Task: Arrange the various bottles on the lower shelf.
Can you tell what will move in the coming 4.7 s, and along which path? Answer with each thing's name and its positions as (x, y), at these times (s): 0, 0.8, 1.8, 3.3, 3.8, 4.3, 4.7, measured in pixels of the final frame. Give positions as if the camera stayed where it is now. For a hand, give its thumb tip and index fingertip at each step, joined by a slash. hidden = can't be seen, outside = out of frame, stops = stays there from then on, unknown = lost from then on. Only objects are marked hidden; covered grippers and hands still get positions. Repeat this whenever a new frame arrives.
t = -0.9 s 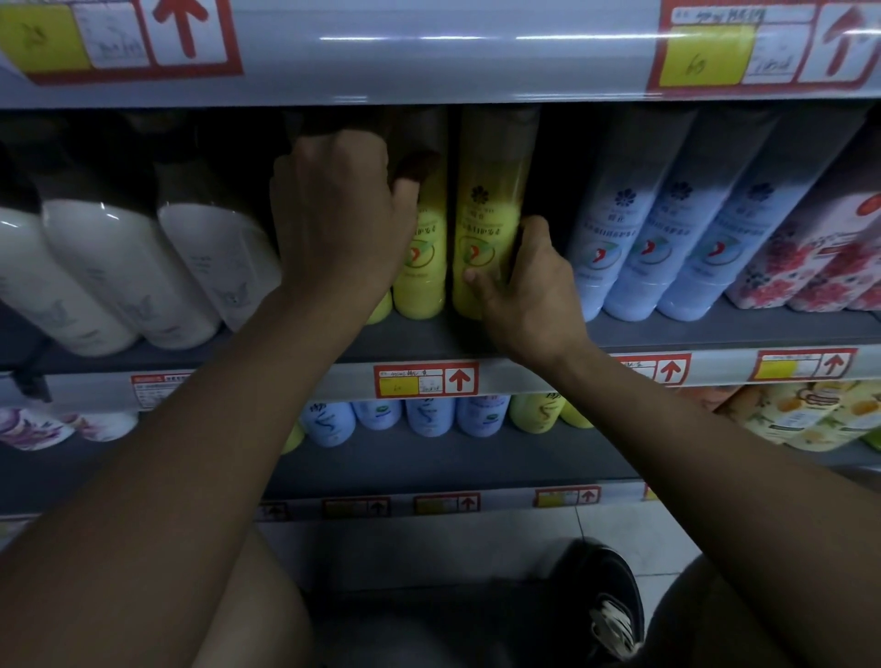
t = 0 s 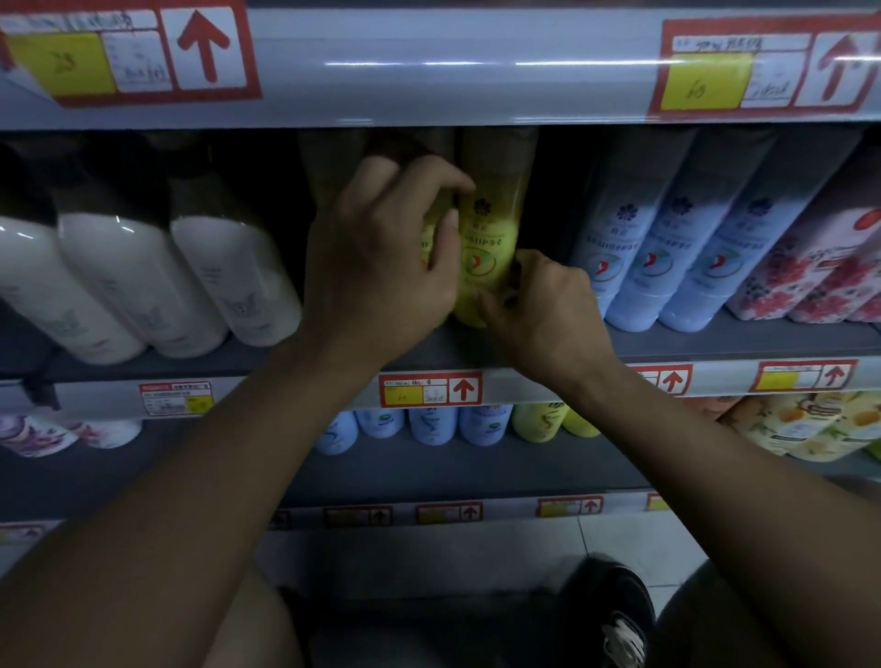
tall yellow bottle: (489, 225) (471, 237) stops
left hand: (443, 212)/(445, 193) (620, 291)/(576, 222) (617, 255)/(591, 242) (628, 276)/(579, 241) (598, 289)/(581, 248) (717, 286)/(730, 272) (761, 261)/(767, 244)
right hand: (475, 285)/(505, 284) (648, 279)/(643, 293) (792, 177)/(837, 151) (739, 175)/(765, 204) (878, 184)/outside outside/(871, 223) outside

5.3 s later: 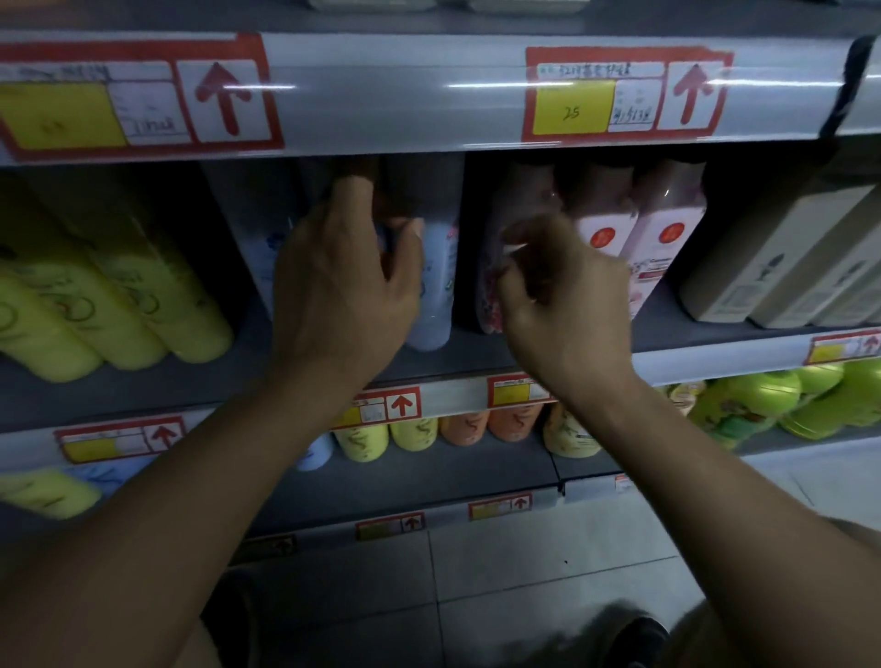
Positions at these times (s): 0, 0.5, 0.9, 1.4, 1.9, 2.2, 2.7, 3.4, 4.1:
pink floral bottle: (600, 227) (600, 227) (600, 227) (600, 227) (600, 227) (612, 252) (614, 251) (625, 252) (625, 251)
left hand: (409, 216)/(375, 221) (414, 202)/(391, 251) (433, 199)/(403, 245) (436, 201)/(399, 238) (492, 231)/(473, 216) (577, 364)/(535, 274) (547, 311)/(474, 254) (519, 303)/(479, 251) (512, 304)/(481, 256)
right hand: (512, 259)/(511, 239) (408, 326)/(459, 294) (485, 286)/(485, 289) (606, 283)/(677, 241) (594, 302)/(639, 252) (577, 302)/(638, 248) (574, 299)/(638, 245) (573, 298)/(639, 245) (570, 292)/(643, 240)

